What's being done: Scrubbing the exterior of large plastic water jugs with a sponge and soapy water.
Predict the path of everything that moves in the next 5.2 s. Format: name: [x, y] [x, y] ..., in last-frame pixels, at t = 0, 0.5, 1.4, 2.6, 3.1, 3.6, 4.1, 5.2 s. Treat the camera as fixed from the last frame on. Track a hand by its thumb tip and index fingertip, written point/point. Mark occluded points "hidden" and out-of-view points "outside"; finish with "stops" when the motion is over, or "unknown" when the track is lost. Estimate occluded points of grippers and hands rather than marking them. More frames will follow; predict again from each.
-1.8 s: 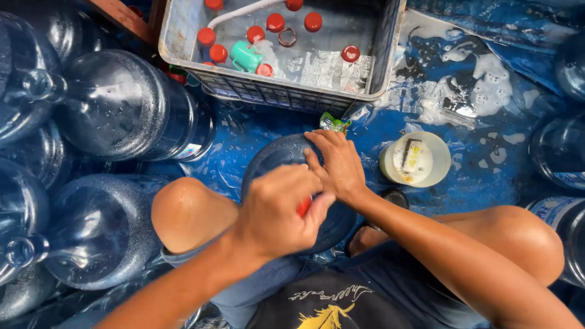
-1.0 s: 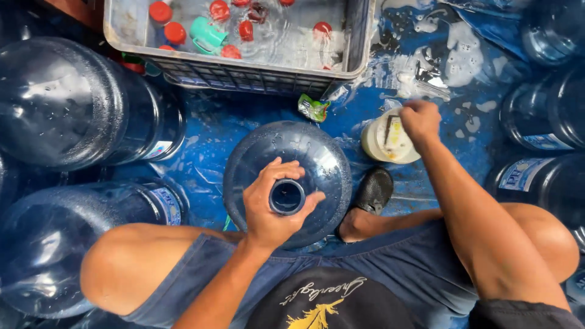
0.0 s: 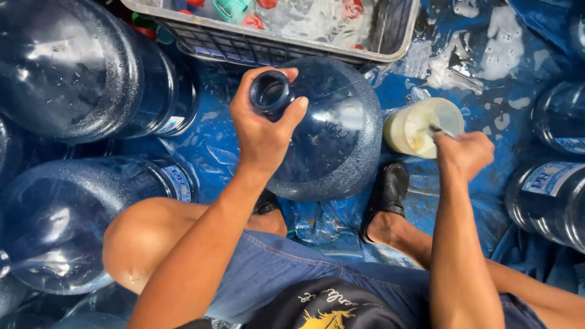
large blue plastic water jug: [313, 130] [321, 143] [295, 147] [305, 140] [311, 151] [312, 158] [317, 164] [313, 175]
small soapy scrubbing sponge: [441, 134] [316, 163] [322, 104] [299, 193] [331, 216] [384, 188] [347, 208] [355, 184]
left hand: [303, 105]/[284, 77] [323, 101]/[305, 93] [316, 113]/[286, 84] [280, 91]/[261, 81] [280, 105]/[264, 94] [290, 110]/[276, 101] [304, 130]/[295, 126] [315, 140]/[303, 127]
right hand: [440, 134]/[460, 142] [334, 186]/[317, 163] [339, 129]/[324, 95] [312, 221]/[296, 198] [337, 223]/[324, 211] [371, 194]/[368, 171] [362, 226]/[333, 201] [361, 211]/[342, 170]

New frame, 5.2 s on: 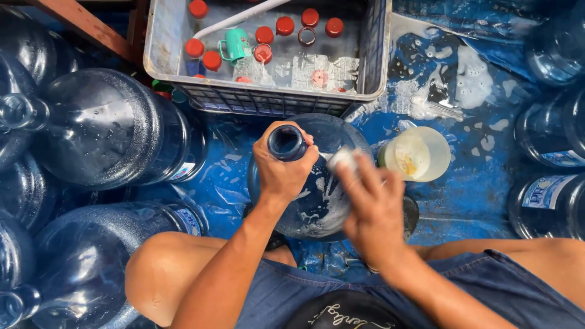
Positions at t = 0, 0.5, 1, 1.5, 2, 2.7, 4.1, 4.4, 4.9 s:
large blue plastic water jug: [313, 176] [312, 175] [309, 181] [305, 176] [306, 174] [309, 187] [308, 193] [306, 189] [303, 186]
small soapy scrubbing sponge: [343, 162] [297, 221] [361, 197] [352, 186] [306, 219] [367, 177] [335, 160] [340, 220] [358, 190]
left hand: [312, 147]/[301, 136] [304, 146]/[294, 137] [289, 147]/[280, 132] [289, 142]/[283, 131] [289, 138]/[281, 128] [295, 154]/[288, 140] [301, 163]/[295, 144] [293, 158]/[287, 140] [286, 152]/[277, 136]
right hand: [357, 209]/[337, 171] [325, 252]/[295, 223] [360, 219]/[359, 199] [353, 204]/[346, 191] [312, 231]/[301, 225] [374, 198]/[369, 178] [357, 185]/[331, 161] [346, 234]/[337, 224] [353, 208]/[355, 193]

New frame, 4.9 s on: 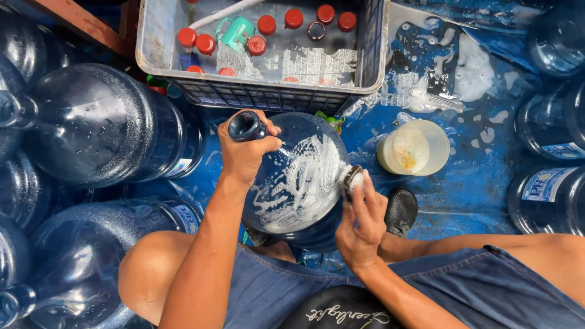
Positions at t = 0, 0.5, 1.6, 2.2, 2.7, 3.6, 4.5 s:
small soapy scrubbing sponge: [354, 181] [309, 218] [328, 170] [337, 206] [357, 170] [318, 212] [337, 150]
left hand: [280, 144]/[269, 128] [277, 137]/[266, 123] [280, 151]/[272, 131] [283, 151]/[272, 134] [287, 151]/[276, 134] [294, 168]/[284, 153] [304, 174]/[298, 154]
right hand: [348, 200]/[350, 185] [321, 229]/[304, 224] [345, 200]/[323, 174] [348, 226]/[333, 209] [358, 191]/[359, 170] [349, 237]/[314, 217] [361, 184]/[331, 150]

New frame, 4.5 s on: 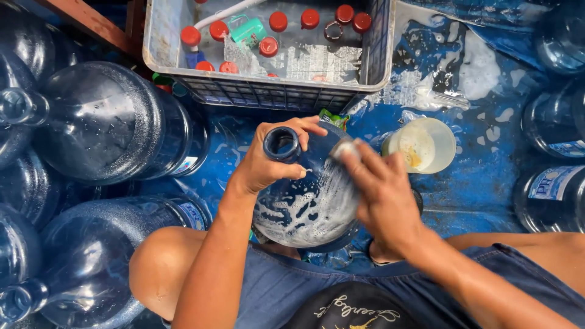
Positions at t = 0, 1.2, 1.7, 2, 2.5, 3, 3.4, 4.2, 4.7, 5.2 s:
large blue plastic water jug: [306, 187] [294, 179] [296, 180] [302, 183] [305, 179] [303, 183] [302, 182] [302, 182] [307, 178] [300, 166]
small soapy scrubbing sponge: [344, 150] [342, 204] [354, 166] [362, 165] [323, 203] [352, 201] [360, 173] [334, 160] [418, 131] [415, 136]
left hand: [312, 174]/[306, 154] [277, 129]/[264, 116] [283, 132]/[274, 123] [289, 136]/[281, 124] [290, 134]/[280, 116] [290, 138]/[279, 123] [288, 138]/[278, 122] [287, 137]/[284, 123] [293, 139]/[285, 121] [293, 125]/[272, 101]
right hand: [368, 184]/[338, 150] [348, 222]/[341, 208] [355, 185]/[356, 168] [364, 183]/[361, 164] [336, 227]/[325, 207] [353, 215]/[349, 204] [364, 192]/[363, 171] [357, 187]/[332, 162] [424, 147]/[420, 125] [412, 139]/[419, 136]

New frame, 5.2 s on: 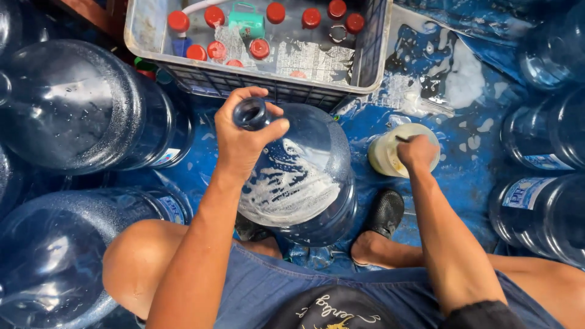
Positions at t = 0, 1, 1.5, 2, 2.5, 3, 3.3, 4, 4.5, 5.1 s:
large blue plastic water jug: [294, 172] [296, 175] [290, 178] [291, 175] [289, 179] [289, 178] [287, 178] [290, 182] [287, 186] [284, 190]
small soapy scrubbing sponge: [405, 142] [348, 160] [333, 165] [329, 211] [352, 167] [331, 164] [325, 196] [285, 202] [323, 142] [316, 140]
left hand: [289, 127]/[269, 100] [278, 129]/[276, 121] [276, 132]/[276, 121] [271, 128]/[269, 115] [272, 131]/[269, 117] [272, 124]/[267, 114] [273, 124]/[267, 115] [281, 132]/[280, 124] [285, 134]/[284, 128] [289, 141]/[291, 128]
right hand: [403, 144]/[409, 142] [362, 185]/[347, 164] [342, 190]/[334, 170] [332, 220]/[328, 216] [352, 187]/[354, 169] [338, 190]/[335, 171] [335, 219]/[329, 200] [320, 235]/[283, 208] [351, 175]/[322, 142] [328, 164]/[315, 136]

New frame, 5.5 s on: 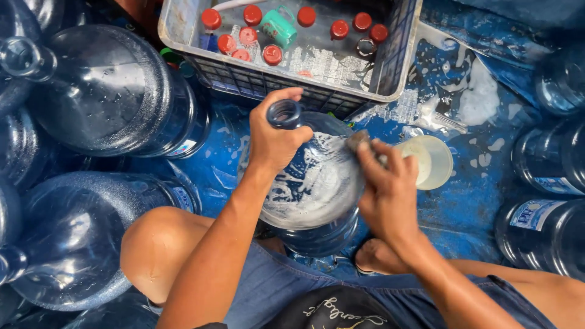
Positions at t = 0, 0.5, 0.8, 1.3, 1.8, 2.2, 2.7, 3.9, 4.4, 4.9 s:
small soapy scrubbing sponge: [358, 143] [334, 193] [351, 172] [309, 217] [322, 218] [316, 213] [341, 190] [357, 182] [367, 149] [354, 200]
left hand: [303, 130]/[302, 88] [293, 116]/[286, 107] [294, 119]/[287, 111] [295, 114]/[286, 105] [298, 119]/[295, 113] [302, 118]/[300, 113] [309, 127]/[308, 123] [311, 131]/[310, 123] [315, 131]/[315, 125] [311, 125]/[308, 113]
right hand: [371, 175]/[355, 144] [339, 211]/[333, 199] [350, 195]/[353, 178] [325, 231]/[310, 222] [332, 235]/[323, 226] [328, 231]/[315, 220] [350, 235]/[344, 194] [371, 215]/[359, 188] [383, 172]/[371, 144] [351, 219]/[352, 205]

